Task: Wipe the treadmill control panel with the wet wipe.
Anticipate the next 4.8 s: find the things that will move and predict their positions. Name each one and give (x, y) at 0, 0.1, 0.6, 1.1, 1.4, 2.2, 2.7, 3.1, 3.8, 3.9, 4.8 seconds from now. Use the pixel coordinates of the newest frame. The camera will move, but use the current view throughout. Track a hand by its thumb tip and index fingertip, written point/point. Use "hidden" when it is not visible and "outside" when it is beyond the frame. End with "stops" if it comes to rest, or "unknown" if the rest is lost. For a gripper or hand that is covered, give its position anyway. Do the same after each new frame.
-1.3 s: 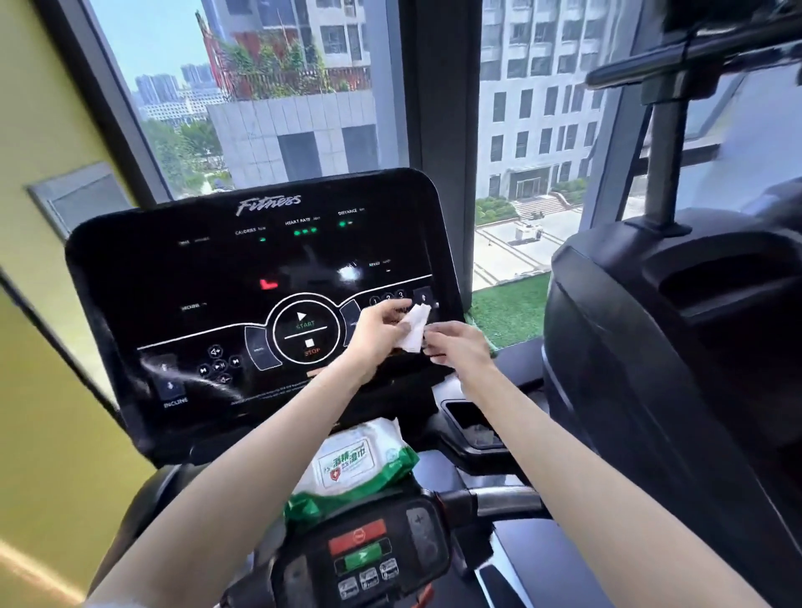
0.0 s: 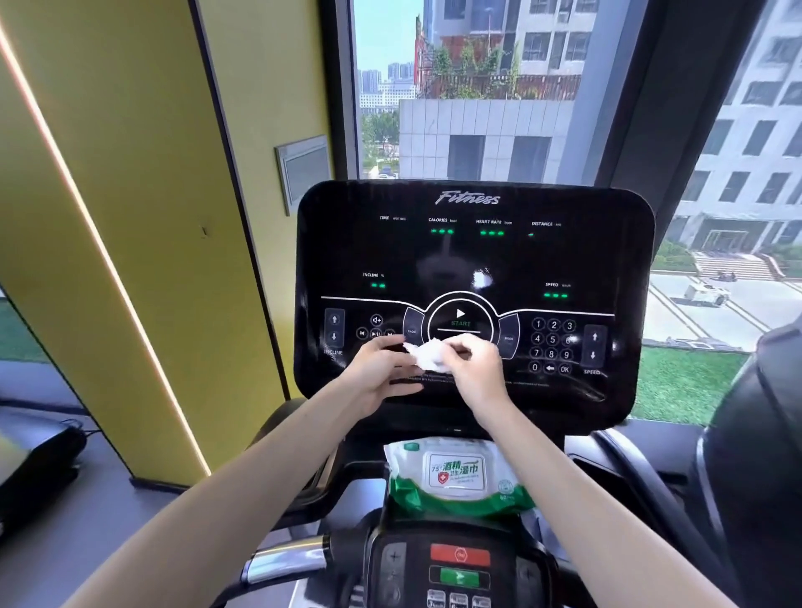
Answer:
white wet wipe: (432, 355) (431, 352) (424, 348) (411, 339) (396, 312) (600, 241) (620, 235) (610, 353) (561, 398) (542, 376) (368, 379)
left hand: (414, 364)/(410, 341) (413, 365)/(409, 339) (414, 357)/(421, 349) (409, 330)/(405, 300) (403, 310)/(405, 306) (556, 263)/(586, 241) (594, 244)/(607, 233) (583, 370)/(598, 356) (524, 400)/(559, 387) (502, 393)/(532, 379) (340, 414)/(364, 381)
right hand: (438, 348)/(434, 353) (448, 342)/(444, 343) (449, 330)/(442, 332) (413, 340)/(417, 334) (403, 314)/(403, 319) (596, 356)/(603, 325) (628, 375)/(616, 358) (631, 404)/(615, 389) (605, 440)/(591, 409) (591, 440)/(575, 405) (439, 416)/(418, 385)

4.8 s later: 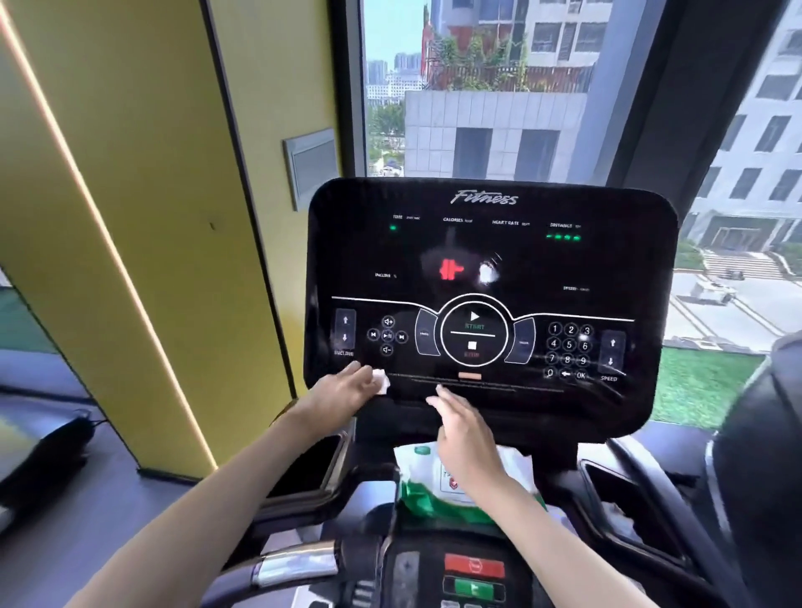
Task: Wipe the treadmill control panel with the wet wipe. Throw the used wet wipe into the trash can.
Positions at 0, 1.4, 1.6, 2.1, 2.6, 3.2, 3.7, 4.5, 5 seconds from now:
white wet wipe: (378, 381) (313, 432) (305, 357) (330, 406) (343, 409) outside hidden hidden hidden
left hand: (351, 417)/(375, 383) (293, 443)/(308, 434) (286, 383)/(297, 362) (321, 412)/(330, 401) (332, 409)/(349, 387) (564, 593)/(565, 578) unknown
right hand: (452, 421)/(430, 389) (381, 426)/(370, 410) (383, 422)/(367, 393) (384, 428)/(367, 396) (371, 418)/(369, 398) outside unknown

